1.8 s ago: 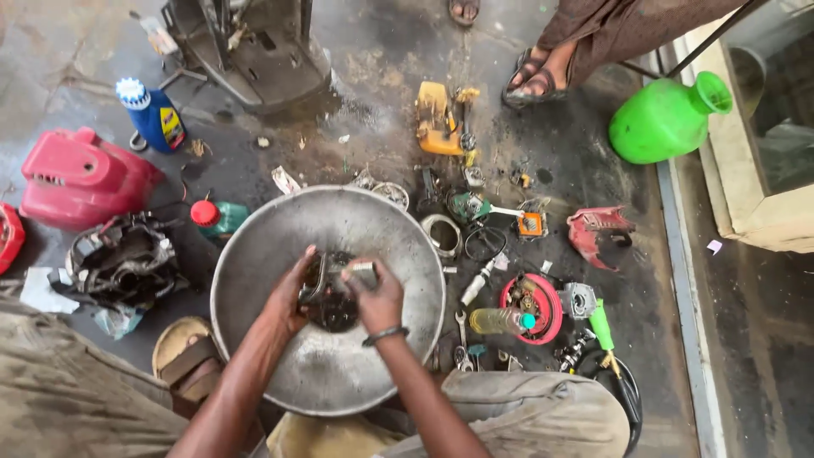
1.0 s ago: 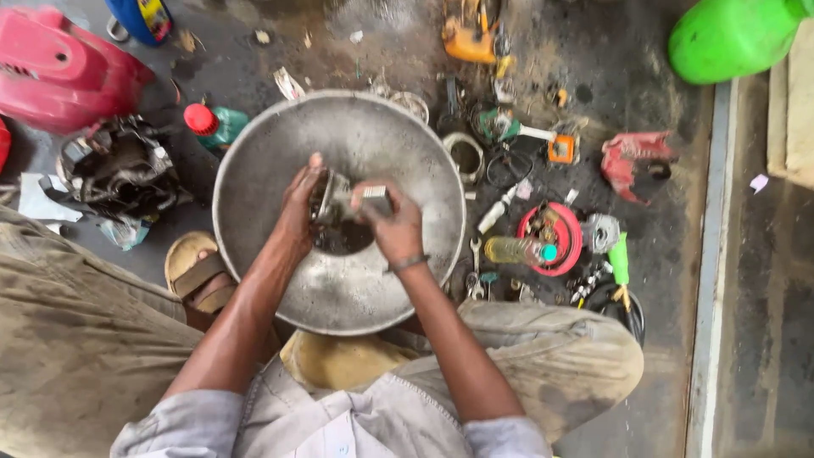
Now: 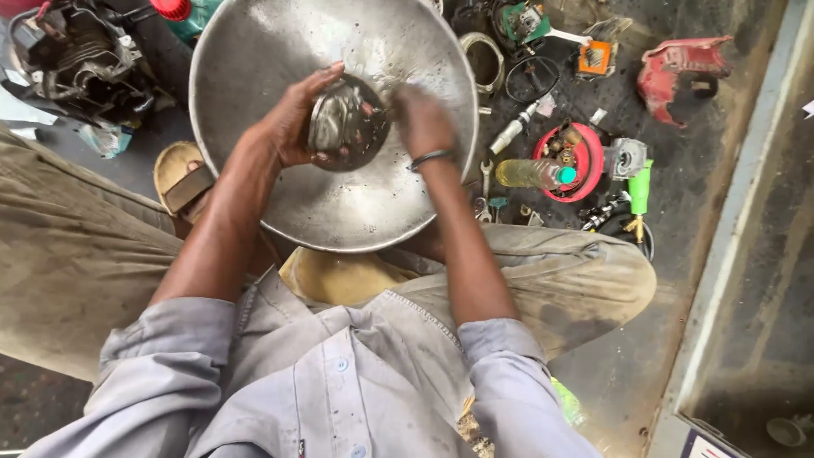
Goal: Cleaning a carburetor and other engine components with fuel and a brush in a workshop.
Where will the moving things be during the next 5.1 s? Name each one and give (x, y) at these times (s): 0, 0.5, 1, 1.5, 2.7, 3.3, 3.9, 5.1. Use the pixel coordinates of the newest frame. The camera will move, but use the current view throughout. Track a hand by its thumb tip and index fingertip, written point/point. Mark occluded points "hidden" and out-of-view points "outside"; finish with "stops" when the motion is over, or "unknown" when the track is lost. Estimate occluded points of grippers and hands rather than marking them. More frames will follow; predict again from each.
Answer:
small metal engine cover: (333, 120) (314, 98) (314, 100) (315, 69) (296, 85) (315, 99) (329, 96) (309, 74)
flat paintbrush: (394, 104) (347, 141) (362, 94) (354, 92) (330, 94) (350, 101) (360, 83) (358, 82)
left hand: (338, 71)/(360, 101) (303, 58)/(323, 62) (288, 65)/(322, 55) (290, 45)/(336, 20) (267, 47)/(307, 58) (310, 80)/(324, 69) (331, 113)/(341, 65) (280, 25)/(308, 46)
right hand: (396, 110)/(390, 100) (337, 137)/(336, 129) (358, 93)/(360, 76) (350, 97)/(351, 82) (340, 108)/(337, 86) (340, 101)/(341, 90) (350, 80)/(348, 61) (360, 95)/(351, 80)

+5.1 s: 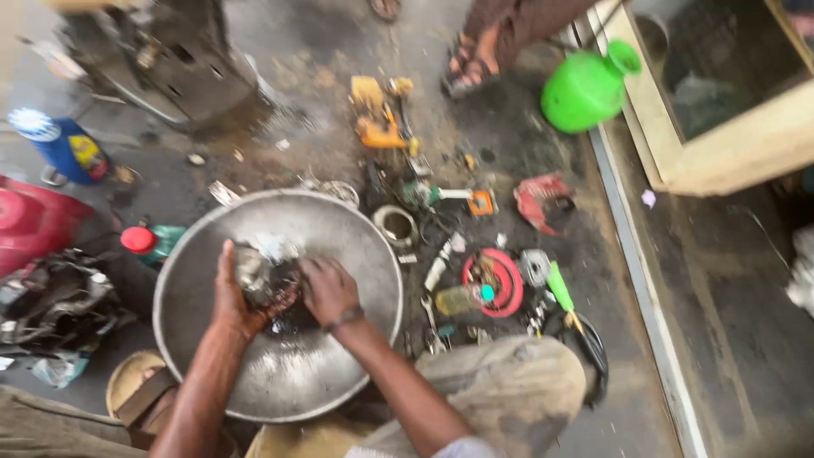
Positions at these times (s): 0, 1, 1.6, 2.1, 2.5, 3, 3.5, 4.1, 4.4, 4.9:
small metal engine cover: (257, 275) (274, 262) (272, 269) (283, 267) (280, 266) (277, 266) (279, 263) (281, 264) (282, 271) (275, 275)
flat paintbrush: (298, 272) (283, 262) (279, 281) (284, 256) (284, 271) (311, 251) (294, 269) stops
left hand: (233, 248)/(256, 255) (294, 282)/(264, 232) (296, 284)/(244, 242) (298, 295)/(268, 239) (307, 294)/(261, 243) (291, 294)/(251, 242) (301, 297)/(261, 241) (292, 298)/(270, 239) (290, 297)/(276, 247) (287, 298)/(266, 249)
right hand: (301, 281)/(292, 272) (294, 263)/(287, 242) (284, 278)/(279, 261) (294, 262)/(291, 241) (292, 267)/(289, 243) (315, 251)/(313, 231) (302, 275)/(296, 255) (295, 271)/(285, 256) (305, 267)/(295, 254) (305, 267)/(292, 254)

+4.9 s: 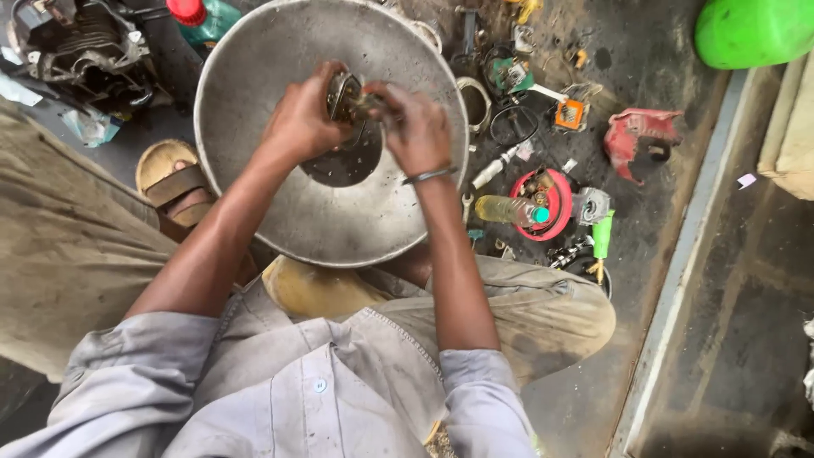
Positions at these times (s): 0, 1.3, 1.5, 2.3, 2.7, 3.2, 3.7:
small metal engine cover: (346, 102) (383, 97) (362, 104) (380, 120) (387, 97) stops
flat paintbrush: (374, 106) (401, 135) stops
clear bottle of yellow fuel with teal cap: (511, 211) (523, 205) (638, 93) (519, 131) (536, 144) (531, 150) (527, 156)
left hand: (353, 134)/(343, 65) (381, 119)/(372, 67) (356, 123)/(348, 78) (371, 127)/(382, 80) (380, 132)/(391, 71) (390, 139)/(382, 50) (403, 134)/(384, 63)
right hand: (382, 104)/(373, 83) (532, 215)/(537, 198) (601, 130)/(629, 107) (450, 122)/(498, 86) (470, 133)/(505, 106) (489, 137)/(492, 126) (464, 141)/(469, 125)

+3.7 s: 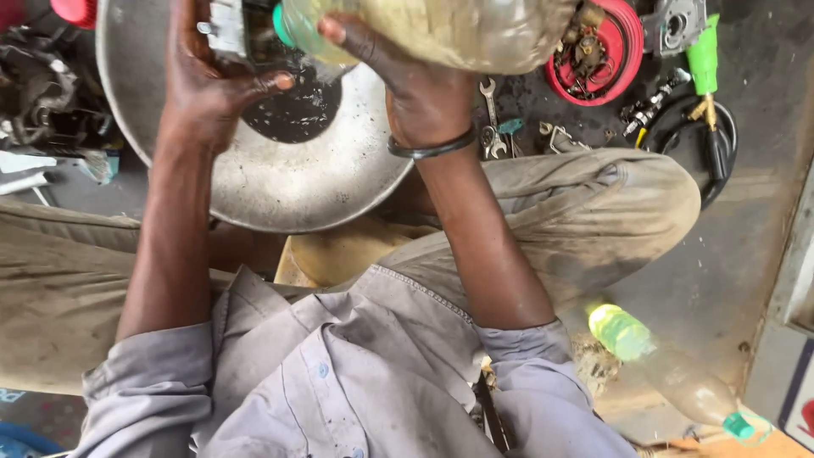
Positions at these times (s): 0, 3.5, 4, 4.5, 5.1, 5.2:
small metal engine cover: (242, 28) hidden (242, 46) (214, 52) (187, 58) (175, 30)
clear bottle of yellow fuel with teal cap: (432, 28) (535, 38) (526, 96) (417, 122) stops
right hand: (349, 45)/(339, 18) (570, 10)/(594, 9) (560, 83)/(564, 75) (458, 28)/outside (309, 162)/(290, 138) (307, 155)/(294, 146)

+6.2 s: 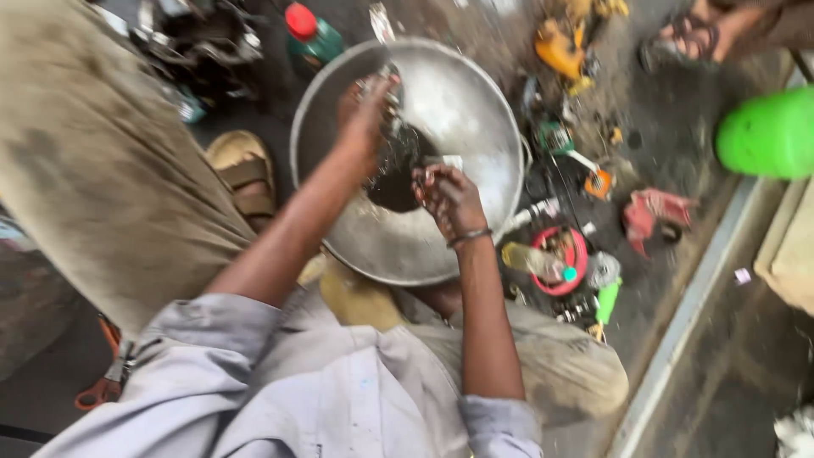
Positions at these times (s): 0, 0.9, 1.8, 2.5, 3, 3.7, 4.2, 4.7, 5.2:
small metal engine cover: (382, 97) (412, 155) (406, 137) (406, 132) (410, 152) (416, 172) (541, 206) (660, 365) (557, 318)
small metal bolts: (430, 186) (446, 169) hidden hidden hidden hidden hidden hidden hidden
left hand: (394, 80)/(376, 77) (416, 124)/(407, 139) (395, 99)/(404, 105) (394, 91)/(401, 103) (407, 111)/(411, 128) (422, 125)/(424, 135) (452, 164)/(442, 189) (445, 162)/(431, 176) (437, 172)/(426, 180)
right hand: (431, 182)/(430, 174) (447, 178)/(447, 157) (381, 190)/(381, 182) (395, 204)/(392, 194) (434, 152)/(437, 140) (404, 213)/(447, 142) (525, 240)/(561, 183) (633, 368)/(679, 362) (544, 318)/(564, 330)

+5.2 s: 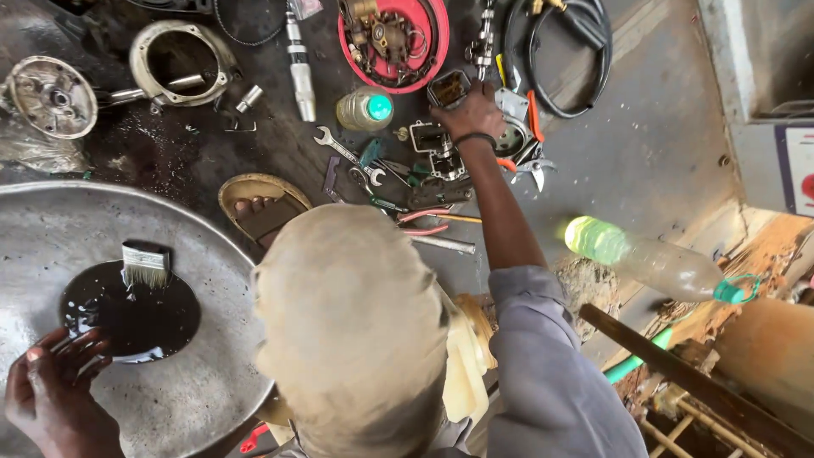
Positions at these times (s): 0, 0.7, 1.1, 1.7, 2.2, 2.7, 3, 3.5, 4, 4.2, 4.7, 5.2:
small metal engine cover: (448, 89) (458, 97) (391, 135) stops
flat paintbrush: (146, 265) (146, 265) (146, 265) (146, 265) (146, 265) (146, 265) (146, 265) (146, 265) (146, 265) (101, 245) (129, 237) (6, 349)
left hand: (40, 358)/(70, 345) (51, 343)/(58, 332) outside/(7, 353) outside outside outside outside outside outside outside outside outside
right hand: (430, 116)/(472, 86) (448, 86)/(472, 76) (230, 66)/(205, 5) (5, 138)/outside (136, 145)/(99, 89) (170, 199)/(122, 122) (114, 212)/(46, 140) (20, 387)/outside outside (70, 255)/(18, 212) (141, 262)/(92, 245) (4, 380)/outside

